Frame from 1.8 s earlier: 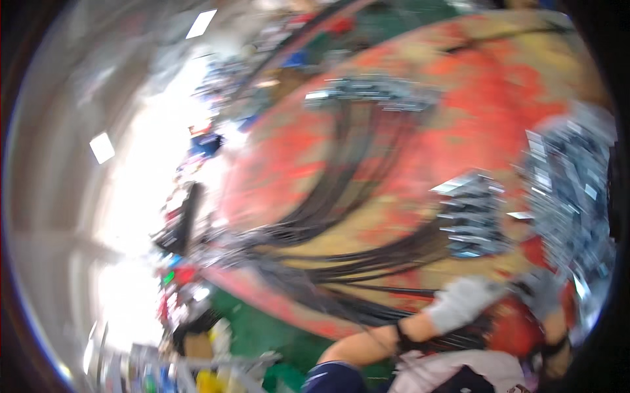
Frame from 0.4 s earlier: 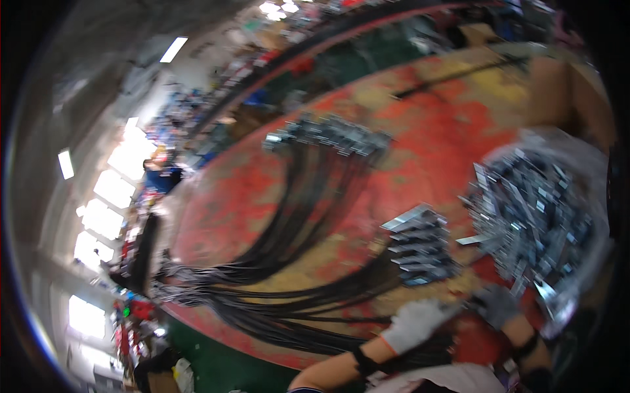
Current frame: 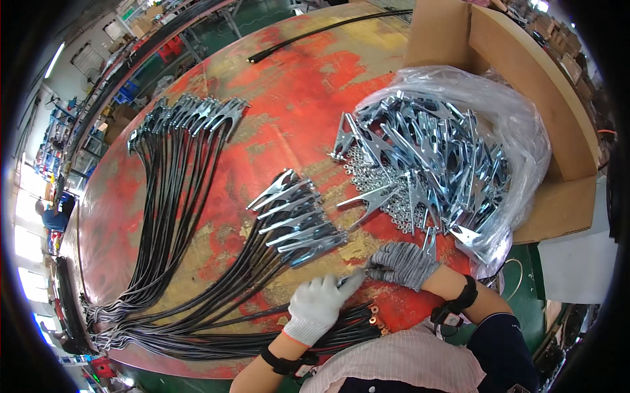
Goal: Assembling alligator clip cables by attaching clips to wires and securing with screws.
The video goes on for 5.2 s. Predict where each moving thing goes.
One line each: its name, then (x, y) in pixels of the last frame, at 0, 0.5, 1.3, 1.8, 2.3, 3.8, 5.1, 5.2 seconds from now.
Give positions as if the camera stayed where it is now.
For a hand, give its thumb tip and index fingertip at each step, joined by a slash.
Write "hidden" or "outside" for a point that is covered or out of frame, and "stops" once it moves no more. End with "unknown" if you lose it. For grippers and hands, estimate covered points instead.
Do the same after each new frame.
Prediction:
silver alligator clip: (346, 282) (350, 281) (329, 255) (323, 252) stops
silver alligator clip: (370, 200) (370, 200) (371, 202) hidden hidden (372, 307) (340, 325) (339, 313)
black cable with copper lug: (231, 321) (229, 325) (210, 320) (217, 311) stops
black cable with copper lug: hidden hidden hidden hidden (229, 344) (233, 336) (229, 331) (227, 328)
left hand: (340, 291)/(361, 273) (337, 293)/(359, 273) (332, 256)/(339, 233) (312, 289)/(302, 267) (260, 342)/(254, 332) (324, 320)/(329, 306) (329, 332)/(328, 322) (319, 326)/(320, 316)
right hand: (371, 278)/(372, 266) (383, 288)/(380, 270) (380, 205)/(370, 184) (398, 195)/(395, 175) (417, 213)/(412, 191) (399, 302)/(388, 290) (359, 322)/(345, 309) (365, 313)/(349, 298)

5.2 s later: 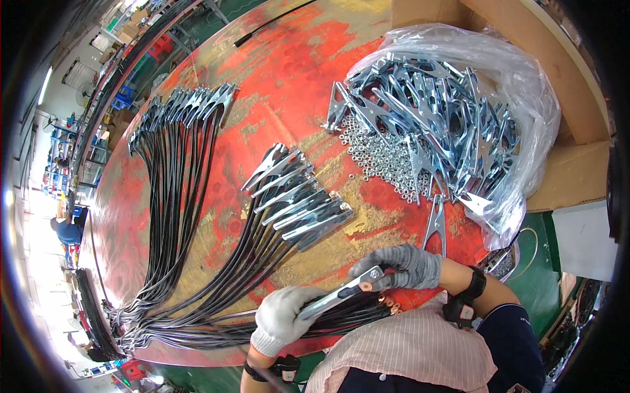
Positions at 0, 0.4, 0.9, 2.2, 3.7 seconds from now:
silver alligator clip: (342, 293) (339, 296) (335, 298) (353, 253) (343, 254)
black cable with copper lug: (228, 315) (232, 321) (231, 323) (239, 304) (236, 305)
left hand: (323, 308)/(324, 297) (328, 308)/(327, 293) (330, 310)/(325, 298) (343, 267)/(362, 245) (340, 263)/(353, 243)
right hand: (369, 293)/(352, 277) (367, 285)/(347, 273) (360, 271)/(340, 270) (379, 246)/(379, 230) (413, 251)/(404, 244)

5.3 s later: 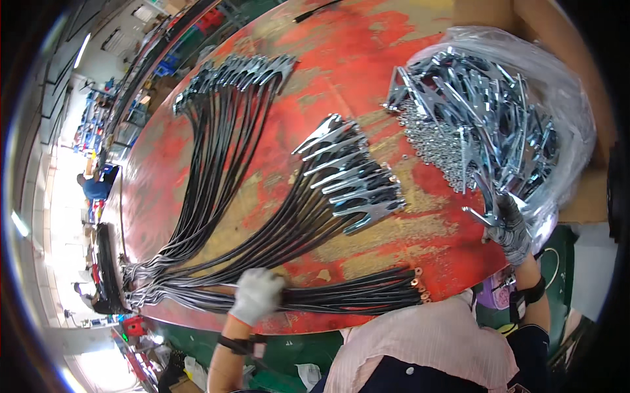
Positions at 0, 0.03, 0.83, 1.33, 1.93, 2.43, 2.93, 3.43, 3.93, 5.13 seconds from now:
silver alligator clip: (485, 206) (487, 204) (425, 268) (396, 276) (384, 291) (374, 301) (361, 291) (365, 288) (369, 283) (390, 243)
black cable with copper lug: (258, 287) (264, 285) (258, 282) (261, 283) (260, 281) (262, 282) (258, 285) (257, 287) (256, 285) (269, 273)
left hand: (273, 287)/(274, 281) (292, 289)/(294, 282) (362, 278)/(364, 264) (357, 286)/(363, 273) (361, 291)/(363, 280) (365, 300)/(369, 286) (349, 297)/(356, 282) (348, 305)/(360, 285) (348, 298)/(358, 279) (378, 252)/(401, 235)
right hand: (488, 235)/(491, 200) (489, 232)/(491, 199) (446, 269)/(441, 250) (416, 276)/(405, 260) (407, 295)/(395, 274) (390, 294)/(382, 283) (388, 286)/(373, 275) (392, 282)/(380, 267) (397, 271)/(382, 262) (413, 159)/(414, 154)

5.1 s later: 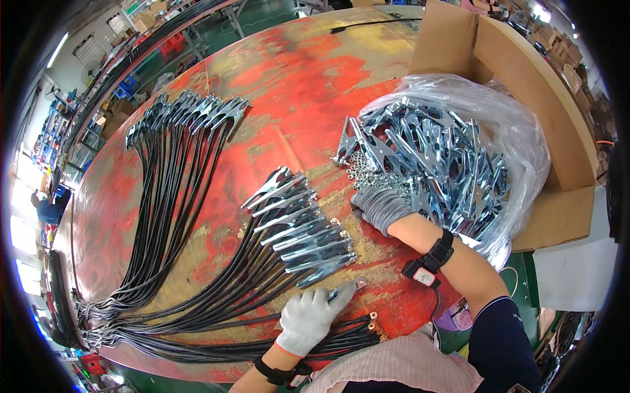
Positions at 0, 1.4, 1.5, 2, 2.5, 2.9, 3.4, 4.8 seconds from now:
silver alligator clip: (342, 292) (340, 291) (340, 290) (343, 290) (320, 271) (324, 276) stops
silver alligator clip: hidden (417, 202) (417, 202) (417, 202) (409, 205) (428, 202) (421, 195) (397, 311)
black cable with copper lug: (224, 325) (218, 328) (218, 328) (220, 324) (210, 320) stops
black cable with copper lug: hidden hidden hidden hidden hidden hidden (203, 346) (232, 342)
left hand: (330, 301)/(351, 284) (329, 302)/(347, 284) (329, 301)/(345, 284) (331, 300)/(348, 283) (325, 279)/(330, 260) (303, 305)/(296, 282) (191, 346)/(193, 338) (315, 323)/(317, 311)
right hand: (359, 208)/(360, 203) (354, 291)/(358, 275) (354, 290)/(357, 275) (376, 297)/(371, 283) (413, 212)/(408, 206) (427, 185)/(424, 182) (421, 185)/(415, 180) (419, 313)/(417, 300)

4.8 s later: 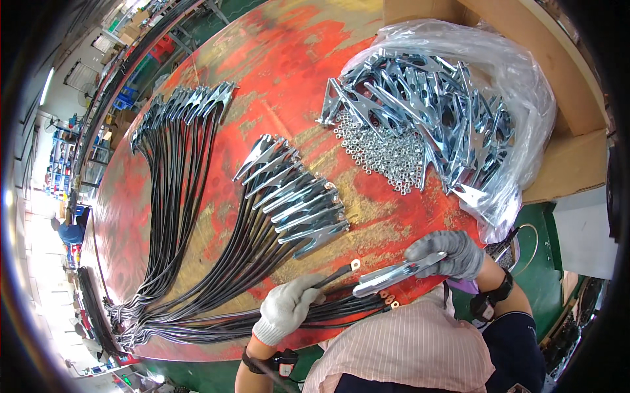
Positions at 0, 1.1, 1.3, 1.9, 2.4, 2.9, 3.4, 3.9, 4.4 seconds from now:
silver alligator clip: (396, 274) (328, 291) (329, 287) (336, 261) (343, 257) stops
black cable with copper lug: (234, 314) (224, 316) (226, 317) (228, 319) (234, 305) (238, 302) stops
left hand: (315, 291)/(318, 279) (310, 306)/(313, 291) (314, 300)/(314, 287) (325, 286)/(320, 259) (335, 270)/(345, 255) stops
right hand: (422, 276)/(418, 261) (356, 287)/(340, 269) (353, 280)/(340, 265) (362, 245)/(345, 247) (404, 206)/(402, 193) (397, 223)/(401, 212) (367, 255)/(371, 242) (366, 267)/(369, 245) (382, 266)/(375, 250)

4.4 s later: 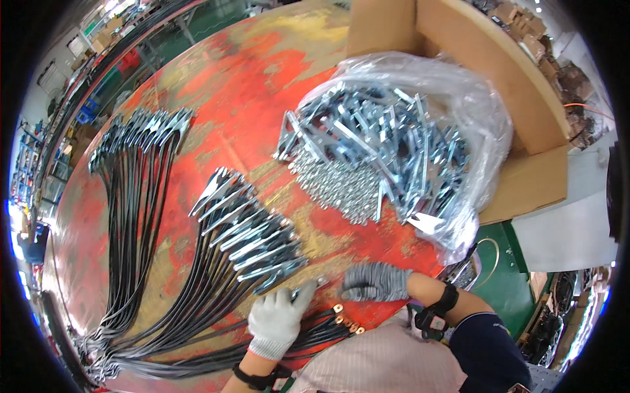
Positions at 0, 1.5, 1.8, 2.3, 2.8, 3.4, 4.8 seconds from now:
silver alligator clip: (304, 290) (281, 279) stops
silver alligator clip: hidden hidden (398, 211) (392, 279) (325, 318) (313, 333) (296, 321)
black cable with copper lug: hidden (188, 365) (199, 355) stops
left hand: (299, 301)/(308, 285) (181, 365)/(179, 356) (253, 348)/(257, 337) (293, 324)/(292, 310) (287, 330)/(290, 319) (295, 334)/(293, 326) (286, 332)/(283, 320)

